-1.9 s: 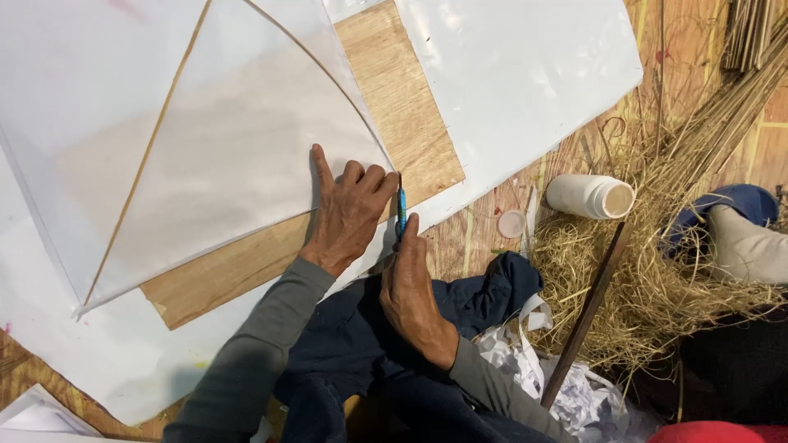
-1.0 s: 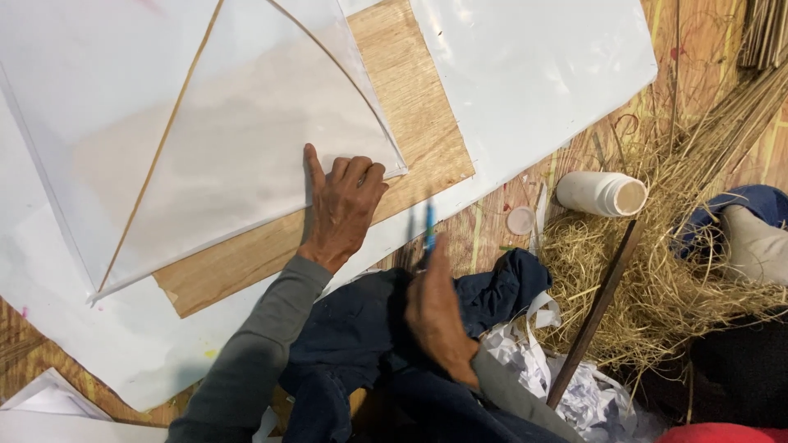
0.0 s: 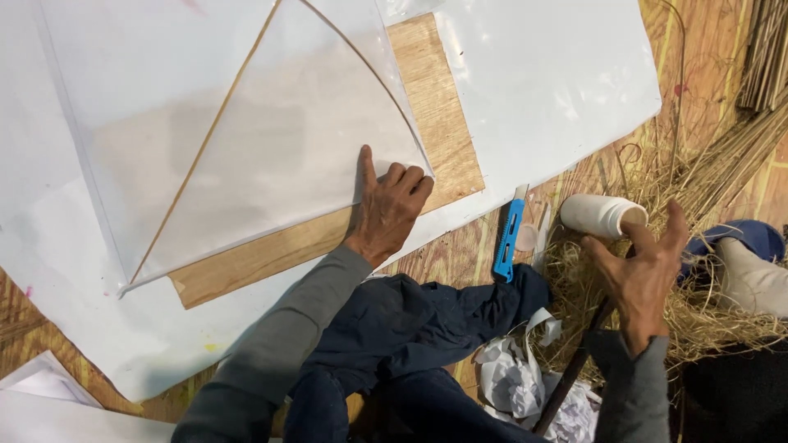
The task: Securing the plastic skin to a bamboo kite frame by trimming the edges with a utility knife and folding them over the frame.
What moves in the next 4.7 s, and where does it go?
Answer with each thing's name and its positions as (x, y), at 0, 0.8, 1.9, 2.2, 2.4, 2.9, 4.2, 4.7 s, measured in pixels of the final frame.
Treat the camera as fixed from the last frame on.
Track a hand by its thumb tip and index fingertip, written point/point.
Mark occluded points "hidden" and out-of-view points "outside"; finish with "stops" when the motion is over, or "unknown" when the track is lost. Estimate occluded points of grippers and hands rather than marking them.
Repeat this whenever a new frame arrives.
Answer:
bamboo kite with translucent plastic skin: (234, 86) (225, 106) (273, 116) stops
left hand: (415, 190)/(424, 183) (404, 187)/(409, 178) (409, 207)/(416, 207) (420, 203)/(416, 209) (419, 203)/(416, 210) (396, 211)/(400, 210) (349, 230)/(345, 232) (345, 233)/(353, 233)
right hand: (585, 239)/(621, 222) (580, 239)/(613, 215) (611, 233)/(638, 233) (525, 221)/(547, 197) (481, 205)/(497, 186) (472, 191)/(475, 157) (472, 192)/(480, 158) (468, 211)/(481, 181)

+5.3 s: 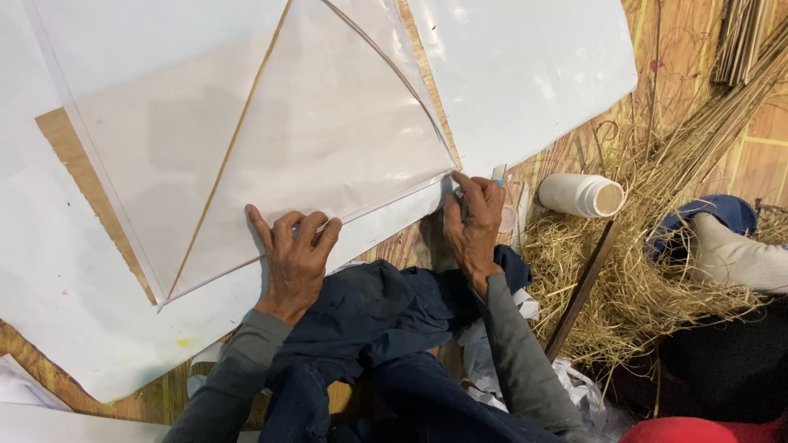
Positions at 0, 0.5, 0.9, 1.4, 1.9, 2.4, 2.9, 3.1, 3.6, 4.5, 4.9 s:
right hand: (452, 193)/(450, 173) (465, 188)/(457, 175) (400, 223)/(393, 198) (367, 243)/(364, 206) (442, 203)/(448, 169) (447, 201)/(453, 168) (454, 192)/(462, 163) (421, 212)/(427, 177) (429, 214)/(434, 177) (395, 232)/(395, 196) (371, 249)/(369, 209)

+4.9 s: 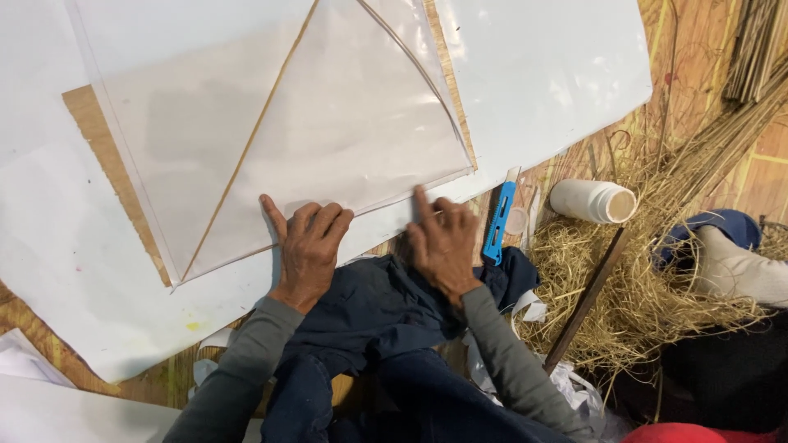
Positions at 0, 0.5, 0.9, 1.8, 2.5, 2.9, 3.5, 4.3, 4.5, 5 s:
bamboo kite with translucent plastic skin: (273, 90) (273, 93) (258, 90) (250, 108) stops
left hand: (346, 218)/(348, 213) (343, 221)/(348, 215) (277, 252)/(276, 234) (260, 255)/(256, 244) (248, 253)/(250, 253) stops
right hand: (380, 242)/(381, 202) (428, 218)/(432, 189) (590, 213)/(614, 220) (569, 215)/(615, 200) (337, 260)/(331, 226) (366, 241)/(368, 203) (384, 234)/(394, 193) (349, 253)/(353, 215) (357, 252)/(360, 214) (390, 230)/(398, 197)

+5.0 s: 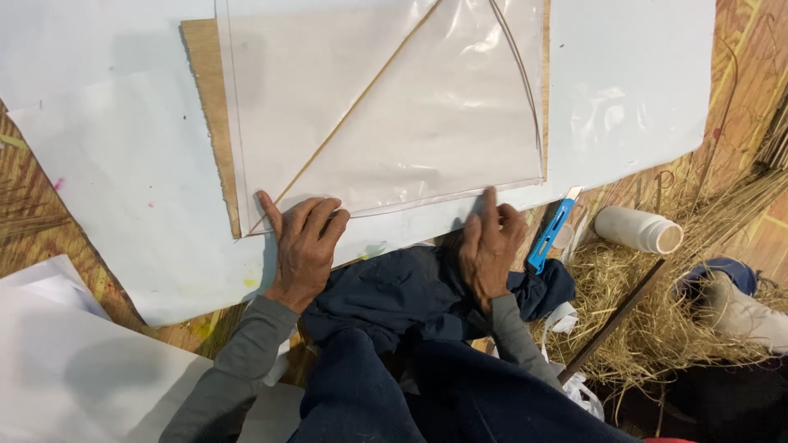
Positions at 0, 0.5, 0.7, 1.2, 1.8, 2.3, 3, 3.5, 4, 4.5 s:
bamboo kite with translucent plastic skin: (377, 79) (372, 79) (373, 80) (371, 79) (376, 76) (379, 76) (373, 77) (394, 62) (399, 58) (398, 56)
left hand: (343, 216)/(345, 212) (341, 216)/(344, 211) (339, 215)/(343, 210) (342, 216)/(344, 209) (338, 230)/(345, 215) (301, 235)/(307, 215) (288, 227)/(289, 216) stops
right hand: (468, 217)/(482, 188) (400, 241)/(401, 207) (451, 223)/(457, 189) (508, 202)/(519, 172) (650, 226)/(670, 234) (615, 242)/(676, 215) (531, 242)/(552, 219) (388, 249)/(394, 203) (359, 249)/(362, 207) (389, 239)/(394, 200)

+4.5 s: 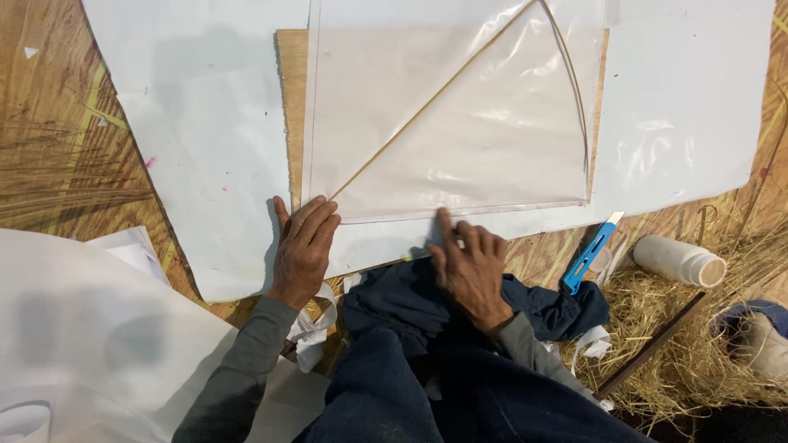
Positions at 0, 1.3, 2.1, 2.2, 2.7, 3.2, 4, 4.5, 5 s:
bamboo kite with translucent plastic skin: (456, 78) (440, 89) (441, 91) (446, 86) (454, 80) (460, 70) (460, 68) (458, 70) (455, 73)
left hand: (335, 227)/(338, 216) (330, 224)/(332, 217) (332, 230)/(337, 221) (334, 231)/(339, 219) (323, 229)/(325, 219) (325, 227)/(323, 214) (314, 200)/(309, 168) stops
right hand: (429, 246)/(437, 210) (371, 261)/(374, 221) (611, 246)/(625, 224) (702, 265)/(714, 256) (665, 271)/(722, 246) (684, 266)/(710, 274) (355, 231)/(324, 210) (338, 238)/(318, 225) (329, 240)/(310, 228)

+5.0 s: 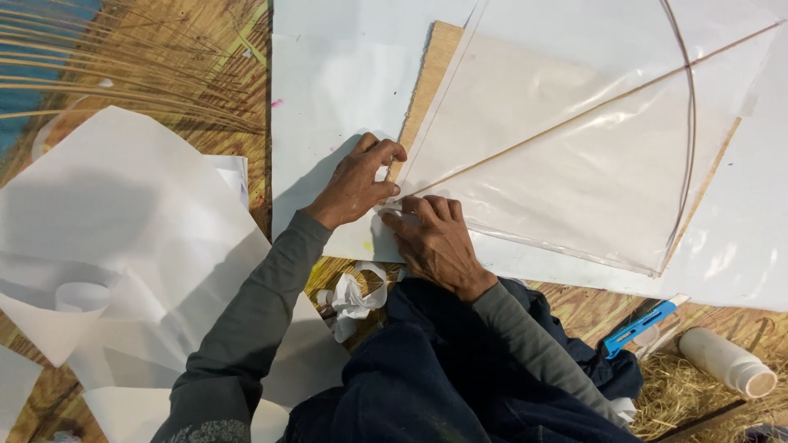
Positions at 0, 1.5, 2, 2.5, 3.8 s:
right hand: (399, 233)/(385, 216) (428, 243)/(430, 223) (444, 237)/(448, 220) (396, 241)/(385, 209) (464, 256)/(459, 222)

